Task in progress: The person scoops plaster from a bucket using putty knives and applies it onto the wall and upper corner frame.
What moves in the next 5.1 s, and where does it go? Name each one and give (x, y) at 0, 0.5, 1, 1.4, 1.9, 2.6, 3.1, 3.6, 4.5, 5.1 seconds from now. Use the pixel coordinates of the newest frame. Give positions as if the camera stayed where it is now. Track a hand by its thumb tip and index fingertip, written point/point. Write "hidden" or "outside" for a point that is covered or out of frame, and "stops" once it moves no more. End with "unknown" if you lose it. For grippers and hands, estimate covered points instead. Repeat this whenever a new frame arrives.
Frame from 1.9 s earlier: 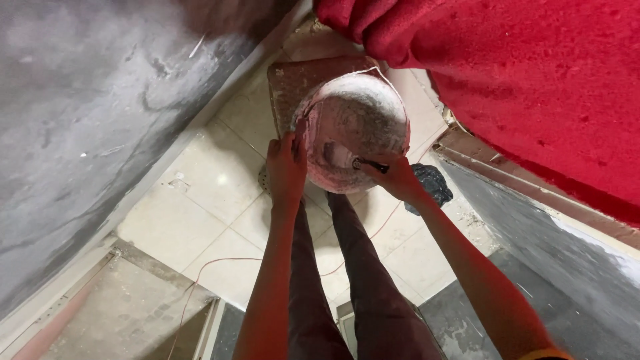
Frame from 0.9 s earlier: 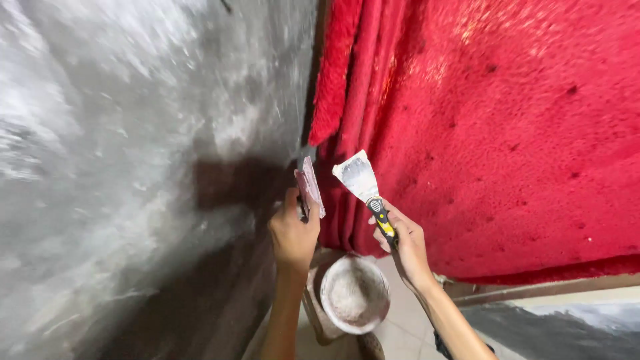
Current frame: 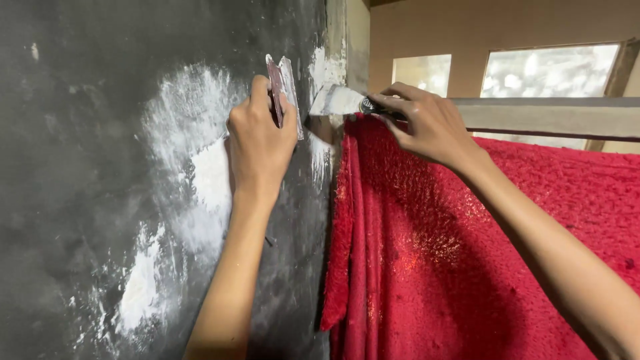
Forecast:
maroon plastic scraper: (283, 92) (295, 106) (296, 108) (298, 117) (294, 118) (300, 104) (315, 131) (327, 176) (317, 189) (307, 213)
putty knife with black and yellow handle: (361, 104) (354, 113) (341, 111) (340, 107) (339, 108) (348, 161) (355, 174) (363, 199) (362, 223) (380, 247)
left hand: (280, 98)/(272, 94) (294, 116)/(286, 103) (295, 119)/(288, 110) (297, 127)/(289, 114) (293, 126)/(285, 118) (295, 111)/(291, 104) (307, 136)/(302, 133) (311, 177)/(309, 180) (294, 206)/(300, 204) (294, 229)/(289, 223)
right hand: (390, 121)/(370, 97) (378, 124)/(368, 109) (364, 110)/(363, 104) (363, 108)/(356, 104) (357, 117)/(369, 107) (352, 174)/(357, 155) (363, 193)/(361, 173) (371, 215)/(364, 191) (362, 251)/(366, 222) (378, 273)/(389, 242)

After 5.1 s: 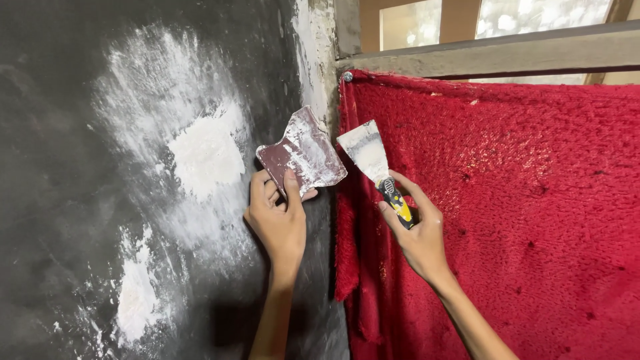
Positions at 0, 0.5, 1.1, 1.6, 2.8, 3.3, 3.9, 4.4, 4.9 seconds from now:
maroon plastic scraper: (302, 154) (300, 170) (297, 174) (307, 191) (288, 147) (288, 77) (294, 80) (294, 82) (289, 85)
putty knife with black and yellow handle: (383, 180) (383, 192) (371, 221) (385, 218) (382, 111) (363, 49) (347, 49) (354, 40) (343, 41)
left hand: (291, 173)/(285, 167) (293, 188)/(286, 183) (289, 196)/(279, 188) (290, 203)/(287, 195) (276, 160)/(268, 156) (279, 89)/(270, 80) (291, 95)/(282, 87) (289, 96)/(282, 89) (285, 94)/(277, 88)
right hand: (383, 205)/(391, 174) (397, 211)/(379, 198) (387, 221)/(378, 238) (399, 215)/(389, 227) (400, 118)/(382, 109) (381, 67)/(373, 42) (376, 54)/(352, 47) (381, 49)/(354, 43) (371, 53)/(349, 41)

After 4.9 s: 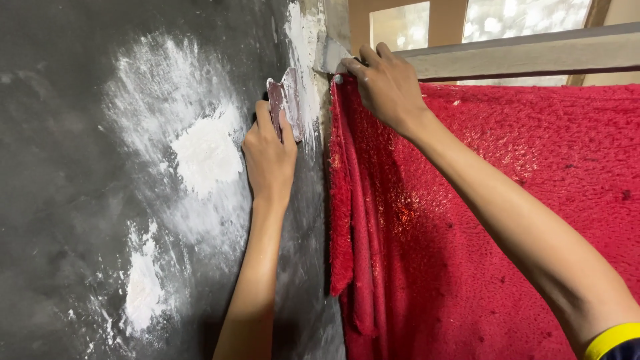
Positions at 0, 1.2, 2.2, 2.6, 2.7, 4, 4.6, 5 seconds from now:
maroon plastic scraper: (286, 105) outside outside outside outside outside outside outside
putty knife with black and yellow handle: (344, 62) outside outside outside outside outside outside outside
left hand: (281, 114)/(273, 107) outside outside outside outside outside outside outside
right hand: (372, 76)/(350, 62) outside outside outside outside outside outside outside

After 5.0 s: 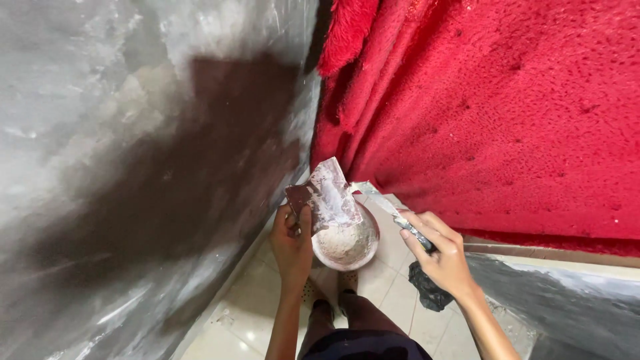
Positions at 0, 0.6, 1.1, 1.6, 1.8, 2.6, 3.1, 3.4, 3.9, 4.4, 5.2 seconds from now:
maroon plastic scraper: (325, 198) (322, 189) (329, 180) (333, 150) (335, 157) (317, 137) (274, 88) outside hidden hidden hidden
putty knife with black and yellow handle: (395, 214) (399, 208) (433, 203) (455, 201) (413, 244) (406, 170) (394, 106) outside hidden hidden hidden
left hand: (307, 210)/(307, 207) (304, 201)/(305, 197) (305, 184)/(310, 181) (308, 159)/(309, 155) (309, 160)/(310, 155) (284, 142)/(287, 136) (233, 104)/(230, 94) outside unknown
right hand: (403, 233)/(402, 212) (414, 225)/(406, 203) (455, 219)/(448, 195) (466, 214)/(448, 205) (430, 250)/(415, 247) (426, 181)/(415, 167) (419, 115)/(407, 94) outside unknown

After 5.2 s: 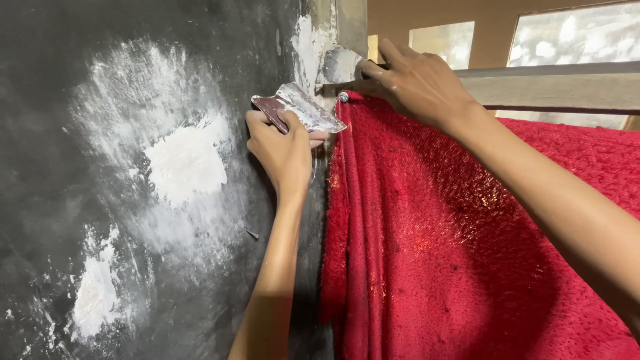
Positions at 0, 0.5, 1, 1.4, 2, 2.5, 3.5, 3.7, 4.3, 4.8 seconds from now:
maroon plastic scraper: (299, 110) (302, 110) (300, 120) (290, 190) outside outside outside outside outside outside
putty knife with black and yellow handle: (357, 68) (356, 70) (368, 80) (396, 124) outside outside outside outside outside outside
left hand: (289, 104)/(282, 117) (297, 110)/(287, 119) (293, 124)/(282, 130) (286, 197)/(273, 201) outside outside outside outside outside outside
right hand: (382, 82)/(364, 58) (364, 96)/(367, 70) (380, 96)/(380, 78) (414, 145)/(408, 126) outside outside outside outside outside outside

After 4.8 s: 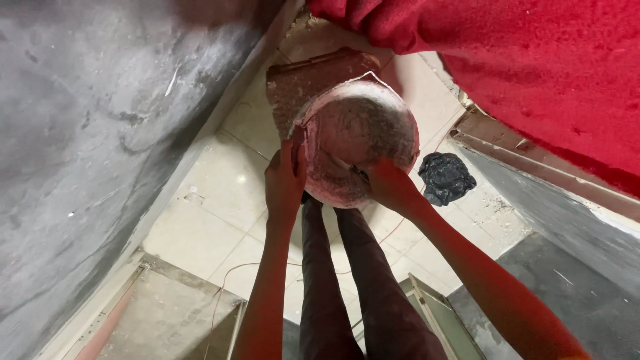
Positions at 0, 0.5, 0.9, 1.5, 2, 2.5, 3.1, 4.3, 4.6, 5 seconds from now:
maroon plastic scraper: (302, 144) (302, 144) (304, 146) (302, 150) (303, 152) (294, 173) hidden hidden hidden hidden
putty knife with black and yellow handle: (354, 169) (364, 157) (358, 175) (358, 172) (360, 182) (417, 173) hidden hidden hidden hidden
left hand: (302, 150)/(295, 144) (302, 149)/(295, 144) (302, 151)/(296, 146) (302, 153)/(295, 146) (301, 155)/(294, 152) (274, 186)/(270, 190) unknown
right hand: (364, 180)/(364, 174) (372, 169)/(372, 160) (363, 186)/(363, 175) (358, 180)/(366, 175) (369, 187)/(365, 181) (450, 190)/(420, 187) unknown

